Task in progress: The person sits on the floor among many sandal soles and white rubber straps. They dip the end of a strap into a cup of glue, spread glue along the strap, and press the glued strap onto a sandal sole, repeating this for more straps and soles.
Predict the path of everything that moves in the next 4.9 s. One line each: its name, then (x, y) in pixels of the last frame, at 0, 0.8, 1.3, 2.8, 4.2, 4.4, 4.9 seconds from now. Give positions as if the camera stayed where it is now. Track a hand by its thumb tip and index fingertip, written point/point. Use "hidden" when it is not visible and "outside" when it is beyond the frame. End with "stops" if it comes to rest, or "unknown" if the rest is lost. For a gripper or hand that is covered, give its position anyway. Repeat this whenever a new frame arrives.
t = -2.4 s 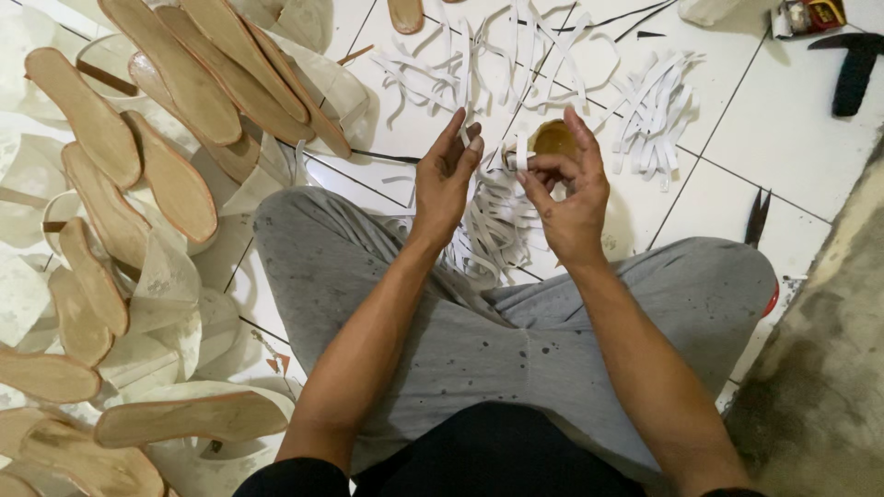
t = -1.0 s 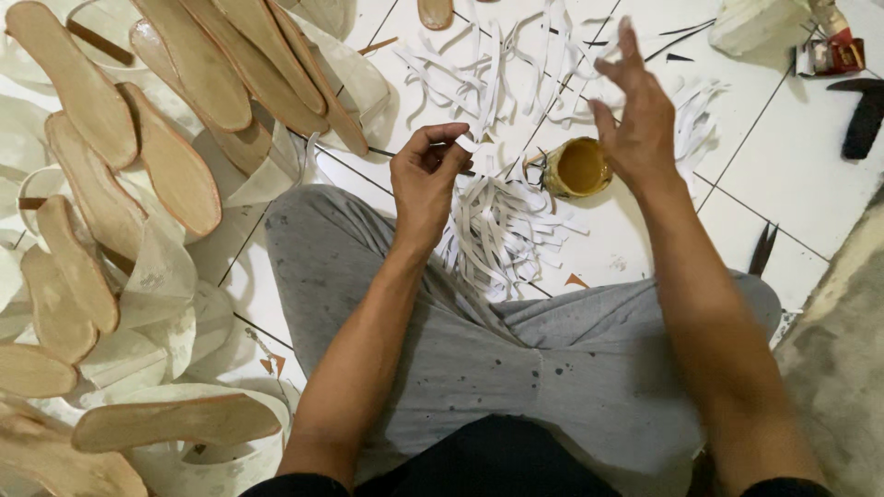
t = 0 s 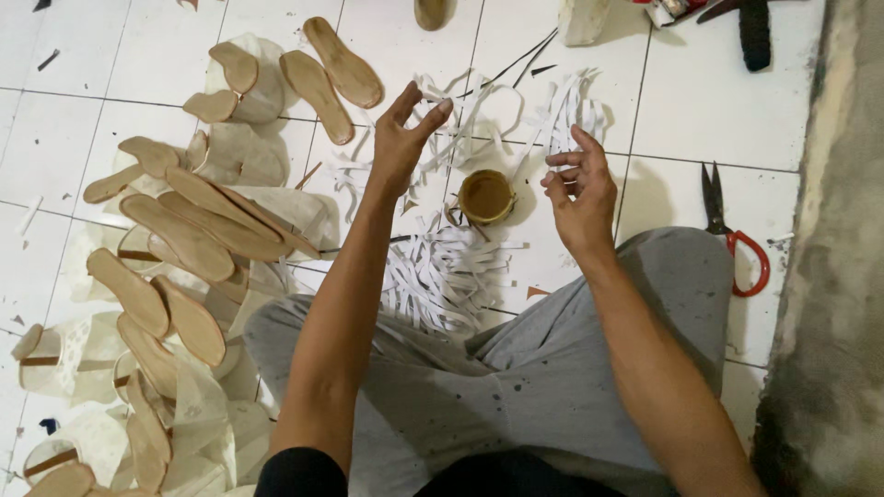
white rubber strap: hidden hidden hidden (485, 252) (449, 224) stops
left hand: (447, 109)/(413, 85) (378, 230)/(371, 211) (390, 218)/(390, 200) (474, 247)/(479, 227) (449, 224)/(458, 214) stops
right hand: (552, 176)/(576, 128) (464, 250)/(450, 208) (463, 265)/(453, 212) (480, 235)/(500, 174) stops

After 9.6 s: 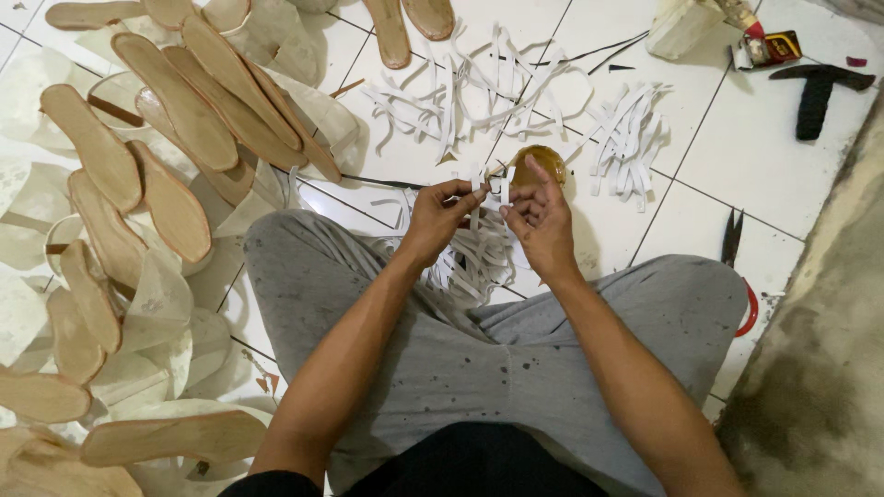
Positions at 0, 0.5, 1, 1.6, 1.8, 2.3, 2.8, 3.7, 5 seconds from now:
white rubber strap: (477, 191) (485, 193) (477, 185) (493, 187) (489, 204) (494, 206) stops
white rubber strap: (504, 189) (508, 185) (480, 208) (504, 207) (508, 202) stops
left hand: (480, 193)/(487, 192) (488, 196)/(496, 197) (479, 189)/(485, 185) (491, 201)/(494, 193) (484, 199)/(494, 200) (492, 205)/(501, 205) (493, 210)/(501, 210) (495, 208)/(500, 213) (497, 217)/(502, 216)
right hand: (503, 211)/(528, 159) (504, 211)/(543, 151) (484, 229)/(526, 153) (509, 205)/(548, 151) (507, 206)/(545, 152) (505, 206)/(541, 155) (506, 205)/(543, 152) (508, 204)/(539, 156) (506, 206)/(536, 155)

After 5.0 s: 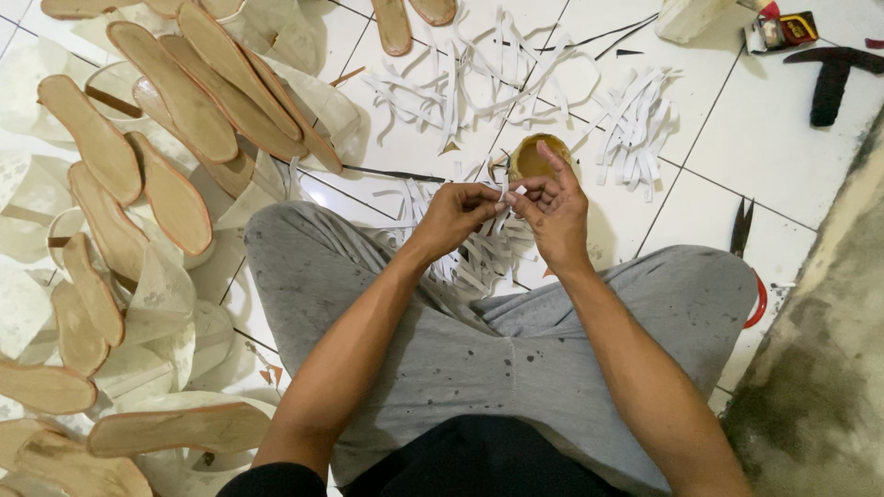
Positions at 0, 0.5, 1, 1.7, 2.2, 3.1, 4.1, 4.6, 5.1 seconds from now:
white rubber strap: (503, 195) (500, 200) (500, 200) (501, 200) (500, 202) (488, 210) (472, 204) (479, 211) (483, 219)
white rubber strap: (518, 191) hidden hidden hidden hidden (505, 192) (485, 182) (491, 188) (494, 205)
left hand: (501, 207)/(505, 206) (506, 214)/(510, 210) (502, 210)/(509, 206) (501, 213)/(508, 206) (503, 218)/(500, 212) (493, 201)/(503, 195) (477, 187)/(486, 180) (484, 193)/(492, 182) (489, 201)/(488, 178)
right hand: (510, 196)/(541, 144) (507, 196)/(537, 146) (509, 195)/(538, 146) (510, 195)/(539, 144) (507, 198)/(531, 149) (524, 188)/(546, 146) (556, 202)/(529, 178) (547, 199)/(504, 163) (545, 189)/(527, 143)

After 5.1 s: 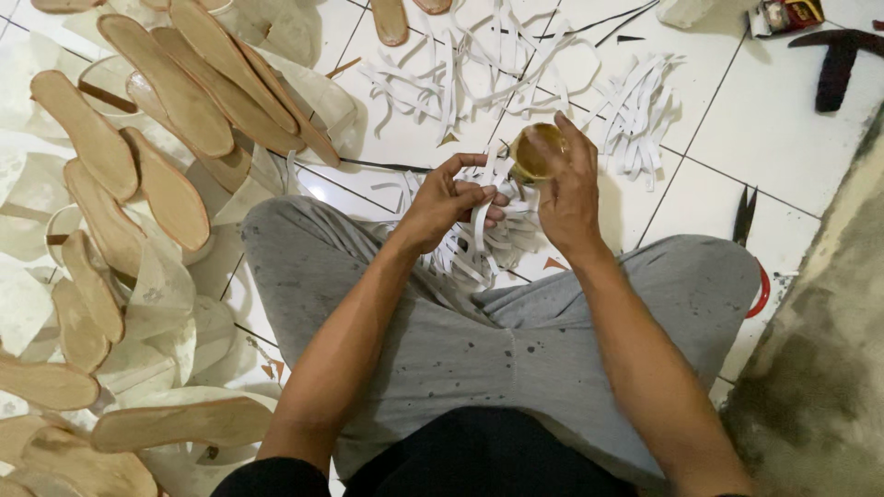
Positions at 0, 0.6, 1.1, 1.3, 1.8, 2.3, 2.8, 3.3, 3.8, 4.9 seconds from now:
white rubber strap: (482, 207) (479, 197) (490, 213) (474, 192) (467, 173) (539, 177) (525, 177) (536, 159) (514, 181) (508, 201)
white rubber strap: (493, 193) (480, 171) (489, 176) (484, 197) (472, 170) hidden hidden hidden hidden (504, 193)
left hand: (488, 189)/(487, 165) (438, 143)/(410, 115) (469, 162)/(437, 120) (465, 156)/(433, 115) (434, 142)/(406, 114) (435, 150)/(376, 109) (509, 183)/(517, 158) (513, 177)/(521, 171) (504, 187)/(508, 171) (499, 192)/(502, 183)
right hand: (545, 176)/(527, 128) (505, 186)/(535, 134) (485, 198)/(507, 141) (479, 219)/(503, 156) (506, 188)/(532, 137) (525, 179)/(556, 121) (518, 183)/(558, 121) (536, 173)/(576, 119) (522, 180)/(569, 118) (514, 187)/(544, 131)

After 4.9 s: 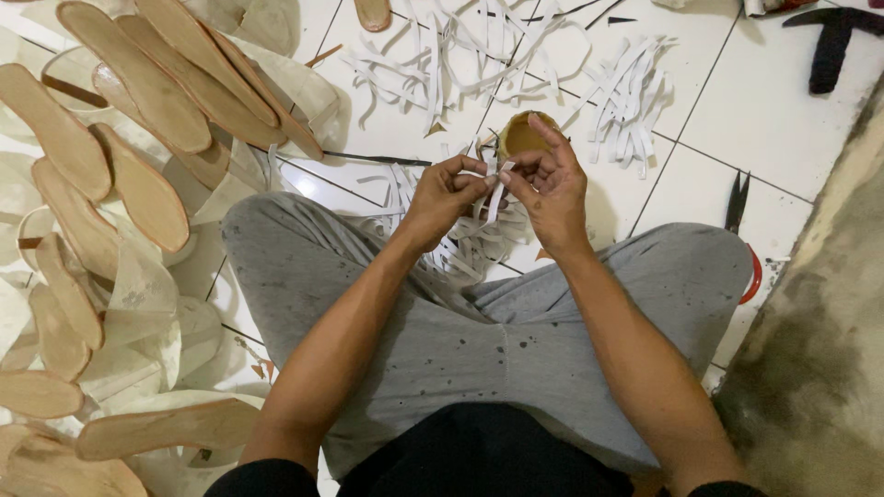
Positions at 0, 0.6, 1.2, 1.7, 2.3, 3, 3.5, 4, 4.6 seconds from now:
white rubber strap: (497, 191) (468, 170) (464, 175) (464, 173) (466, 173) (466, 171) (463, 168) (467, 187) (483, 201)
white rubber strap: (493, 182) (470, 176) (468, 179) (471, 176) (473, 176) (473, 175) (471, 172) (463, 195) (479, 204)
left hand: (488, 182)/(491, 172) (456, 159)/(463, 151) (448, 149)/(452, 141) (445, 144)/(456, 141) (447, 145)/(457, 142) (449, 142)/(457, 140) (444, 139)/(453, 139) (461, 160)/(466, 162) (487, 186)/(487, 180)
right hand: (503, 177)/(533, 118) (474, 204)/(496, 132) (473, 208)/(481, 145) (479, 201)/(484, 146) (478, 199)/(484, 147) (480, 199)/(484, 150) (480, 200)/(482, 151) (519, 164)/(540, 116) (497, 178)/(516, 129)

